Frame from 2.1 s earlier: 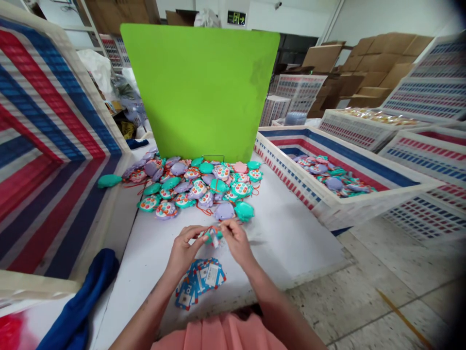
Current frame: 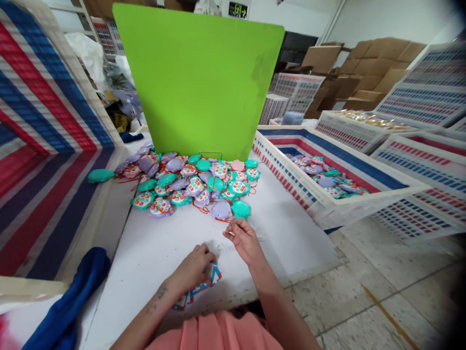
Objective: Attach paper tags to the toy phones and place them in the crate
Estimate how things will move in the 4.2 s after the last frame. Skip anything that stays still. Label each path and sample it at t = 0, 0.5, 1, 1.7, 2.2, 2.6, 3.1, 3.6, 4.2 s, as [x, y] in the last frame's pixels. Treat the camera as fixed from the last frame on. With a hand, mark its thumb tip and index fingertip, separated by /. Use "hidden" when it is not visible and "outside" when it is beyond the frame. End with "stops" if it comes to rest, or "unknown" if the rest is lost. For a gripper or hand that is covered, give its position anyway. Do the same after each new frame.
purple toy phone: [161, 207] [161, 207] [161, 207] [161, 207] [161, 207] [161, 207] [161, 204] [169, 217] [170, 218]
blue and white paper tag: [209, 264] [200, 255] [204, 247] [205, 243] [205, 247] [207, 248] [211, 248] [207, 249] [206, 250]
left hand: [211, 280]/[217, 263] [204, 250]/[205, 247] [205, 240]/[207, 235] [207, 240]/[209, 233] [206, 242]/[208, 237] [207, 244]/[211, 237] [174, 215]/[173, 208] [168, 238]/[169, 238] [169, 231]/[170, 231]
right hand: [233, 226]/[234, 225] [219, 239]/[219, 238] [214, 243]/[212, 246] [213, 241]/[212, 245] [212, 241]/[210, 241] [212, 238]/[208, 239] [214, 247]/[214, 251] [209, 250]/[209, 253] [207, 251]/[208, 255]

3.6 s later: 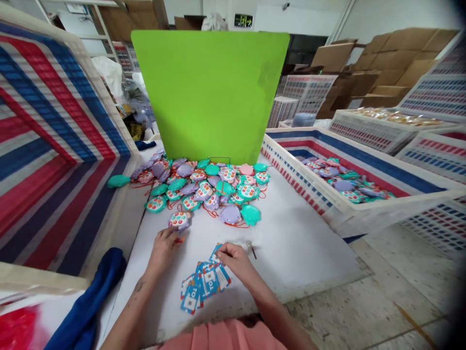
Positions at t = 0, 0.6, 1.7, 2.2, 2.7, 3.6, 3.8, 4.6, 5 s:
purple toy phone: [180, 221] [180, 221] [216, 232] [209, 236] [204, 235] [215, 234] [215, 240] [221, 236] [221, 233]
blue and white paper tag: [216, 253] [215, 254] [222, 253] hidden hidden [219, 238] [223, 249] hidden hidden
left hand: [178, 241]/[180, 241] [180, 234]/[180, 234] [198, 236]/[201, 238] [205, 242]/[207, 242] [203, 240]/[206, 239] [208, 232]/[211, 230] [213, 237]/[216, 233] [220, 243]/[224, 240] [229, 261]/[238, 259]
right hand: [218, 254]/[219, 257] [217, 255]/[217, 259] [225, 245]/[226, 252] [200, 217]/[199, 219] [203, 216]/[202, 217] [221, 230]/[221, 236] [225, 242]/[226, 248] [221, 238]/[221, 243] [220, 241]/[221, 243]

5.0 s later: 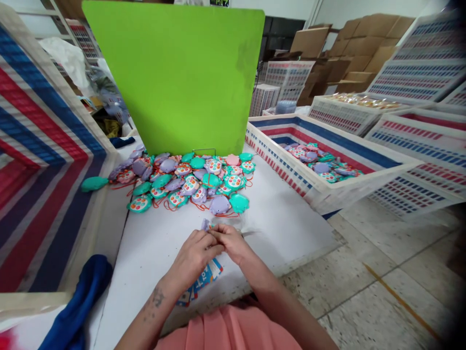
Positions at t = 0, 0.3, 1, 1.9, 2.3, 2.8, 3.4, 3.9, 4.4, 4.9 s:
purple toy phone: [207, 226] [208, 225] [206, 248] [205, 250] [207, 263] [214, 250] hidden hidden hidden hidden
blue and white paper tag: hidden hidden [208, 239] [210, 248] [211, 253] [221, 238] hidden hidden hidden hidden
left hand: [218, 252]/[227, 248] [219, 248]/[223, 251] [203, 237]/[204, 234] [204, 241]/[205, 241] [207, 239]/[207, 241] [209, 240]/[212, 232] [208, 246]/[212, 243] [215, 243]/[216, 237] [217, 246]/[220, 241] [204, 231]/[206, 233]
right hand: [209, 234]/[210, 235] [209, 232]/[210, 234] [210, 236]/[207, 240] [211, 238]/[209, 243] [213, 239]/[211, 245] [230, 221]/[227, 227] [336, 152]/[332, 150] [227, 220]/[221, 218] [220, 226]/[214, 224] [215, 234]/[210, 234]

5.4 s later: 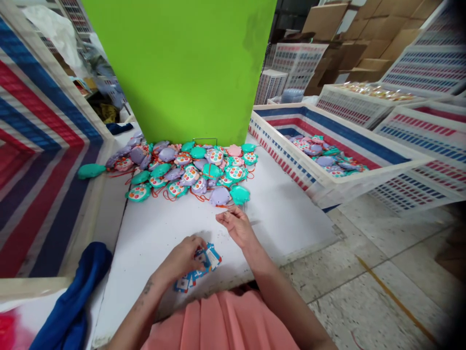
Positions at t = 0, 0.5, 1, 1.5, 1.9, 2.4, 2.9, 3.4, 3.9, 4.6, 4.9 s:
blue and white paper tag: [199, 250] [192, 241] [200, 231] [204, 231] [202, 230] [203, 230] [204, 231] [204, 229] [203, 228] [207, 230] [201, 232]
left hand: [202, 261]/[205, 250] [197, 243]/[197, 239] [200, 231]/[204, 226] [205, 234]/[209, 227] [204, 235]/[207, 225] [206, 239]/[211, 226] [205, 236]/[208, 226] [206, 235]/[208, 225] [205, 234]/[208, 224] [200, 231]/[203, 233] [198, 227]/[197, 236]
right hand: [225, 214]/[228, 213] [216, 228]/[216, 227] [212, 233]/[210, 237] [214, 235]/[212, 237] [215, 233]/[213, 236] [210, 234]/[208, 236] [216, 232]/[214, 233] [215, 233]/[213, 234] [213, 232]/[212, 234] [207, 232]/[206, 234] [202, 242]/[202, 222]

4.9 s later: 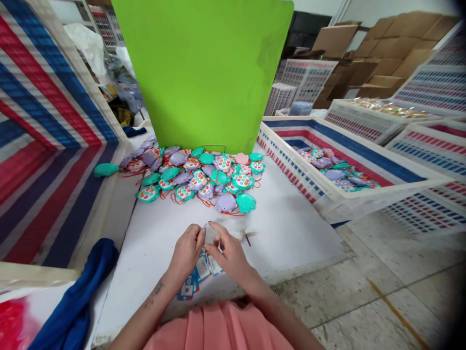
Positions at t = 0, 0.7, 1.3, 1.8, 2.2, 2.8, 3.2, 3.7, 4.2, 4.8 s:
purple toy phone: [226, 203] [226, 203] [226, 203] [229, 199] [193, 210] stops
teal toy phone: [245, 203] [245, 203] [245, 203] [245, 203] [245, 203] [240, 205] [232, 221] [229, 223] [229, 222] [226, 225]
blue and white paper tag: [208, 236] [226, 233] [249, 225] [243, 236] [243, 235] [244, 236] [221, 195] [216, 198] [230, 248] [227, 251]
left hand: [204, 231]/[202, 240] [223, 229]/[220, 239] [250, 222]/[243, 233] [243, 211]/[245, 196] [218, 214]/[217, 214] [233, 206]/[231, 210] [229, 220]/[227, 223] [221, 216]/[221, 221] [223, 221]/[227, 218] [226, 229]/[229, 228]
right hand: [208, 246]/[209, 226] [227, 238]/[222, 228] [253, 231]/[247, 229] [246, 234]/[242, 236] [245, 234]/[241, 236] [245, 232]/[240, 235] [225, 194]/[223, 197] [220, 194]/[219, 198] [231, 240]/[230, 242] [227, 244]/[228, 245]

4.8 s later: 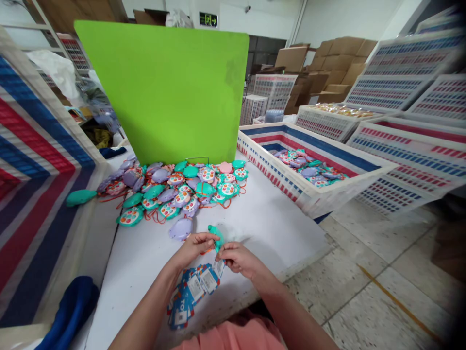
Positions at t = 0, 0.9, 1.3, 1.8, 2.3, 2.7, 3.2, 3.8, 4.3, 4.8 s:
teal toy phone: [216, 237] [216, 234] [216, 234] [215, 234] [210, 245] [210, 246] [210, 247] [207, 244] [207, 244] [236, 208]
left hand: [215, 242]/[219, 240] [213, 246]/[220, 245] [222, 261]/[224, 261] [215, 254]/[222, 254] [203, 239]/[201, 238] [200, 240]/[201, 236] [200, 241]/[201, 237] [201, 242]/[203, 239] [202, 243]/[203, 244] [204, 248]/[206, 243]
right hand: [218, 258]/[220, 258] [212, 242]/[211, 240] [212, 248]/[210, 243] [209, 244]/[205, 244] [207, 238]/[204, 237] [209, 239]/[202, 240] [209, 238]/[205, 239] [207, 240]/[205, 242] [209, 241]/[208, 242] [259, 179]/[262, 178]

